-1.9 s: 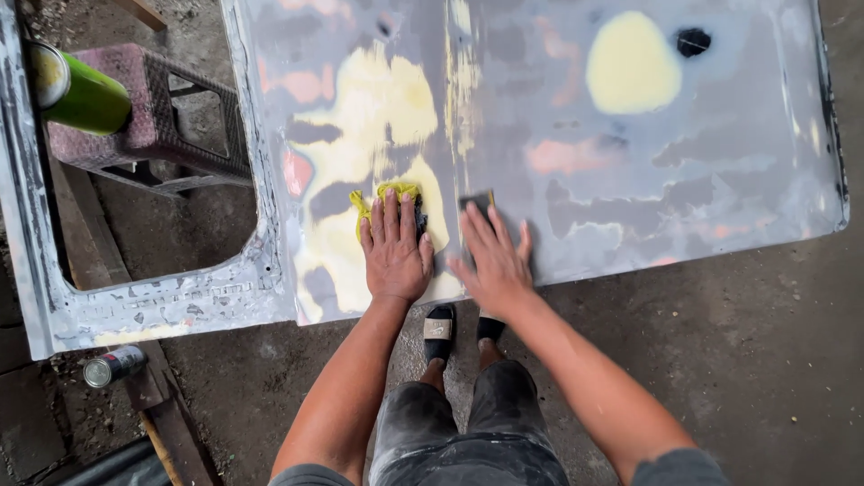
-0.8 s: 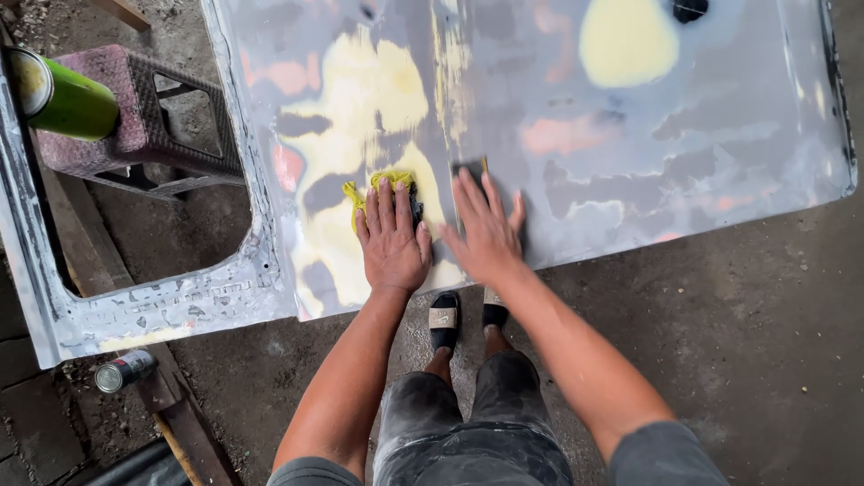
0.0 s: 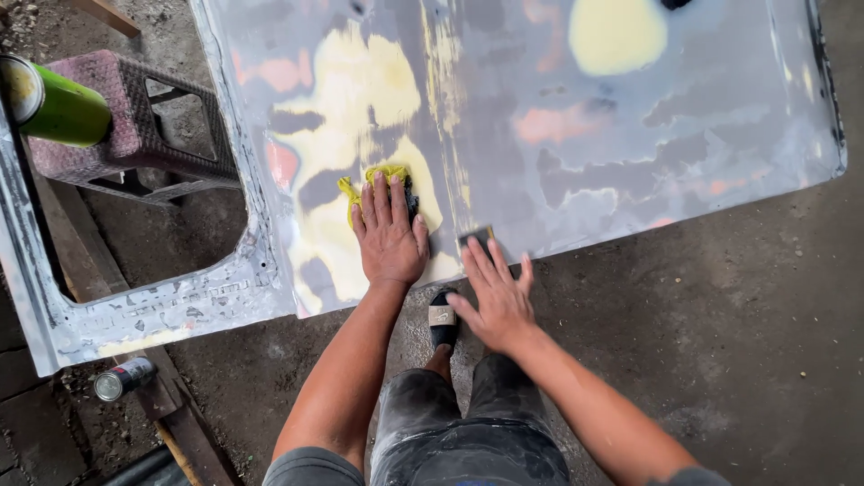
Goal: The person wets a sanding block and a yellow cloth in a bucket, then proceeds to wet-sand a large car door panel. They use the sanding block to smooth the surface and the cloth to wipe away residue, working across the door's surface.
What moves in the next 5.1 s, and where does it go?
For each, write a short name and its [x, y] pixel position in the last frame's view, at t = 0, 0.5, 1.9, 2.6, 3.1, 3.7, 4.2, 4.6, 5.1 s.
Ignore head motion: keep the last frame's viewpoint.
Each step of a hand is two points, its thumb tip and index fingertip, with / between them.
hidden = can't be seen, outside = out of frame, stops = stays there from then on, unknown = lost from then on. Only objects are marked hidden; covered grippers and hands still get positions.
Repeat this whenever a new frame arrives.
dark sanding block: [478, 246] [482, 258] [478, 233] [486, 245] [482, 231] [484, 245] [485, 205] [480, 160] [496, 189]
right hand: [453, 297]/[467, 248] [454, 310]/[471, 260] [455, 289]/[470, 240] [459, 296]/[476, 247] [456, 284]/[473, 237] [458, 292]/[476, 244] [457, 253]/[474, 207] [451, 212]/[468, 165] [464, 237]/[485, 192]

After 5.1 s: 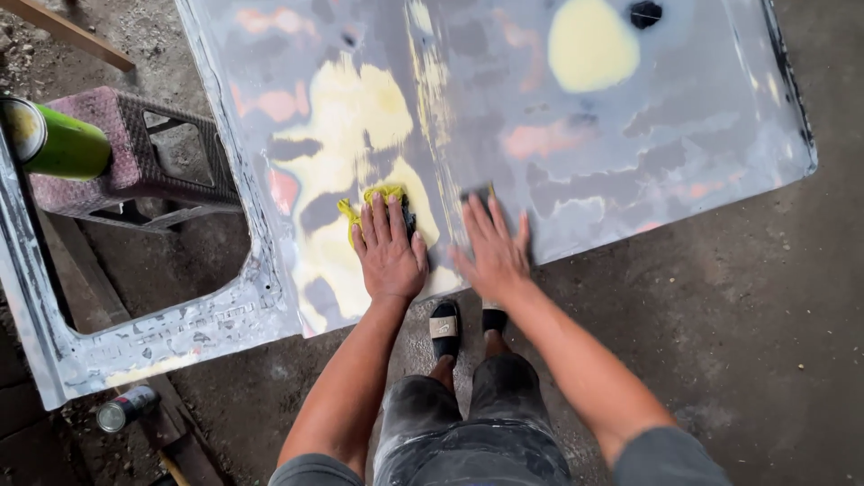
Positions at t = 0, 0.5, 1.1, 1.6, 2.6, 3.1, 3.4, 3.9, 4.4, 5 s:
yellow and grey cloth: [379, 213] [380, 215] [382, 215] [381, 215] [449, 102] outside [455, 84] [482, 173] [410, 205] [512, 162]
dark sanding block: [478, 203] [474, 245] [471, 244] [477, 256] [529, 90] [524, 88] [530, 79] [534, 128] [534, 163] [607, 101]
left hand: [417, 235]/[390, 197] [418, 238]/[389, 199] [419, 236]/[392, 197] [419, 236]/[392, 198] [483, 132]/[482, 92] [463, 20]/outside [491, 119]/[481, 77] [509, 212]/[509, 172] [447, 233]/[431, 196] [560, 180]/[547, 138]
right hand: [451, 251]/[468, 206] [455, 298]/[466, 249] [449, 292]/[461, 246] [454, 302]/[467, 254] [512, 133]/[517, 94] [509, 134]/[515, 93] [515, 125]/[520, 86] [523, 170]/[525, 129] [524, 211]/[524, 168] [598, 146]/[595, 105]

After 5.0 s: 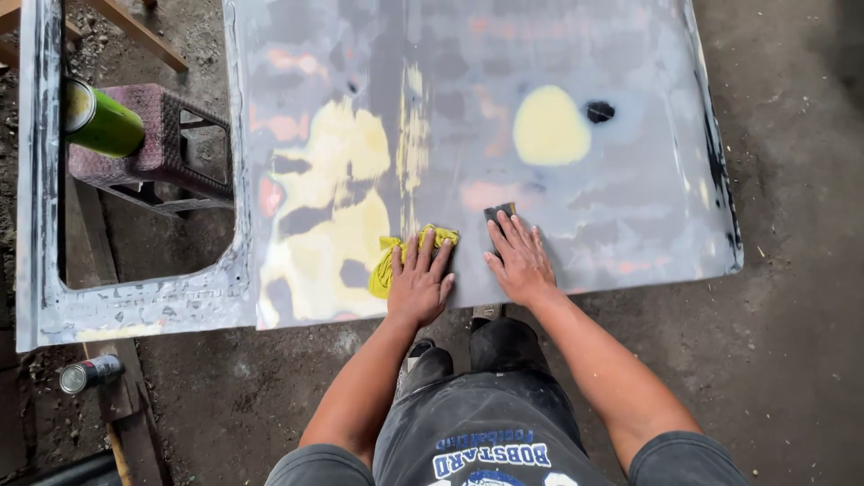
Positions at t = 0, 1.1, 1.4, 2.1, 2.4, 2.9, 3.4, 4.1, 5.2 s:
yellow and grey cloth: [412, 255] [423, 104] [431, 226] [329, 267] [340, 254] [365, 225] stops
dark sanding block: [501, 219] [500, 195] [509, 201] [439, 259] [435, 251] [452, 258] [449, 260] [441, 219] [443, 209]
left hand: [451, 278]/[446, 240] [462, 118]/[454, 86] [465, 247]/[464, 215] [363, 279]/[358, 246] [375, 267]/[369, 236] [397, 246]/[390, 214] stops
right hand: [488, 255]/[491, 220] [486, 234]/[491, 196] [491, 241]/[498, 203] [415, 289]/[435, 251] [409, 292]/[430, 252] [425, 305]/[442, 263] [421, 309]/[439, 265] [411, 265]/[431, 226] [409, 253]/[432, 215]

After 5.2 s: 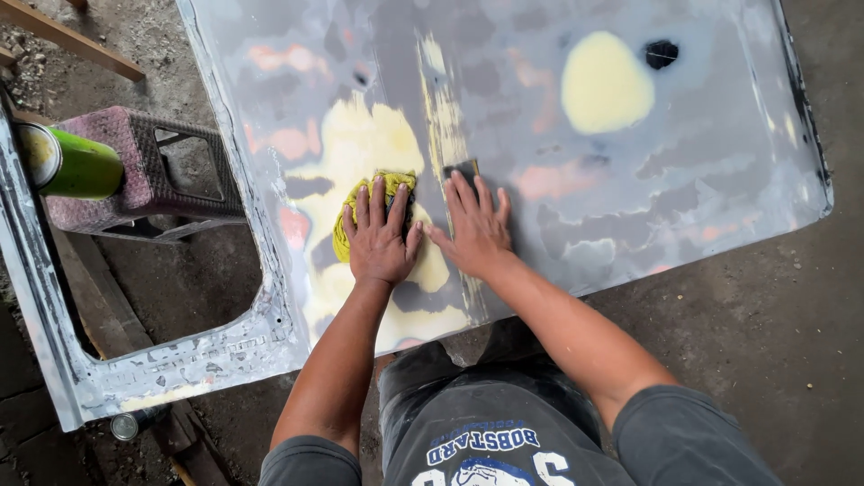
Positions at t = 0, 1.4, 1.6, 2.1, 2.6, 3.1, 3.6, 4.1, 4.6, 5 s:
yellow and grey cloth: [374, 211] [375, 210] [374, 211] [376, 213] [377, 212] [385, 187] [368, 167] [358, 186] stops
dark sanding block: [463, 177] [478, 240] [474, 226] [486, 226] [494, 237] [482, 252] [464, 195] [465, 182] [469, 191] [490, 299]
left hand: [417, 224]/[401, 186] [418, 222]/[403, 183] [418, 226]/[403, 186] [419, 226]/[403, 188] [420, 226]/[405, 187] [423, 200]/[412, 161] [401, 181]/[391, 145] [389, 200]/[376, 165] stops
right hand: [430, 233]/[451, 185] [456, 301]/[470, 249] [449, 278]/[463, 228] [460, 276]/[475, 226] [469, 291]/[485, 241] [468, 312]/[473, 261] [438, 251]/[455, 199] [436, 239]/[455, 188] [438, 248]/[457, 196] [478, 361]/[484, 308]

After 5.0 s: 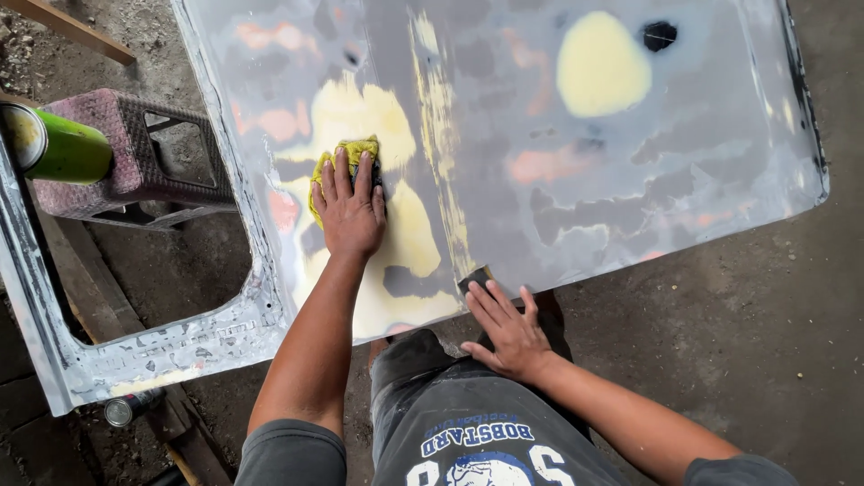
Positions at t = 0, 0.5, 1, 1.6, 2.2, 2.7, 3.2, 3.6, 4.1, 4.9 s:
yellow and grey cloth: [346, 174] [353, 201] [345, 236] [344, 267] [344, 267] [344, 267] [344, 267] [344, 267] [344, 267] [324, 269]
dark sanding block: [478, 285] [468, 281] [425, 212] [421, 265] [416, 199] [413, 183] [410, 184] [415, 193] [436, 238] hidden
left hand: [378, 190]/[366, 155] [385, 217]/[374, 182] [378, 252]/[368, 218] [446, 303]/[439, 254] [459, 240]/[434, 195] [428, 214]/[434, 182] [445, 218]/[419, 178] [450, 230]/[430, 185] [458, 280]/[449, 232] [427, 346]/[415, 305]
right hand: [467, 347]/[472, 294] [456, 341]/[460, 289] [412, 265]/[417, 216] [451, 287]/[440, 268] [485, 216]/[496, 179] [486, 217]/[497, 180] [488, 219]/[500, 181] [488, 221]/[500, 184] [497, 219]/[501, 187] [325, 305]/[298, 275]

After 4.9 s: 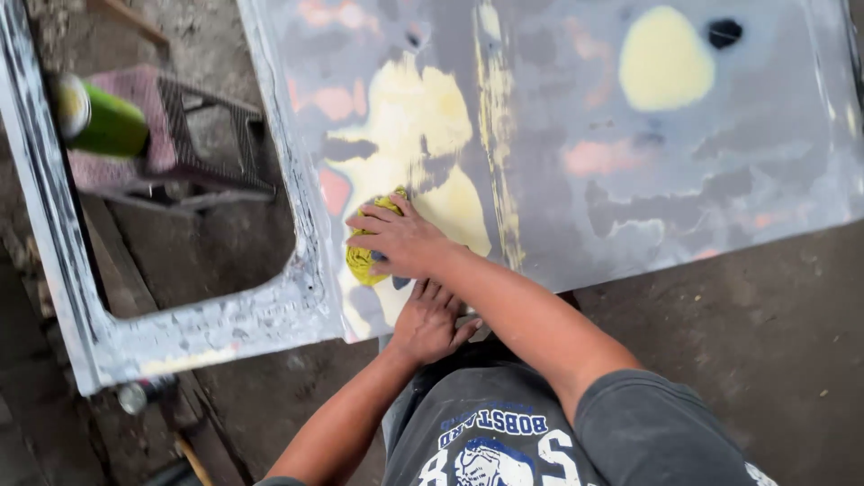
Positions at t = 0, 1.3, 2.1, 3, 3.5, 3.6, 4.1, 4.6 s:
yellow and grey cloth: [377, 239] [695, 155] [713, 114] [737, 227] [742, 210] [745, 214] [750, 217] [705, 58]
dark sanding block: hidden [637, 145] [674, 155] [716, 169] [733, 102] [722, 172] [718, 141] [667, 112]
left hand: [479, 322]/[467, 280] [646, 204]/[648, 150] [657, 200]/[683, 161] [741, 220]/[729, 174] [761, 167]/[738, 115] [754, 232]/[731, 180] [749, 204]/[728, 151] [702, 171]/[676, 121]
right hand: [378, 274]/[352, 242] [684, 162]/[699, 137] [705, 122]/[722, 92] [725, 243]/[731, 215] [737, 219]/[744, 194] [738, 224]/[746, 200] [739, 226]/[754, 197] [691, 82]/[699, 40]

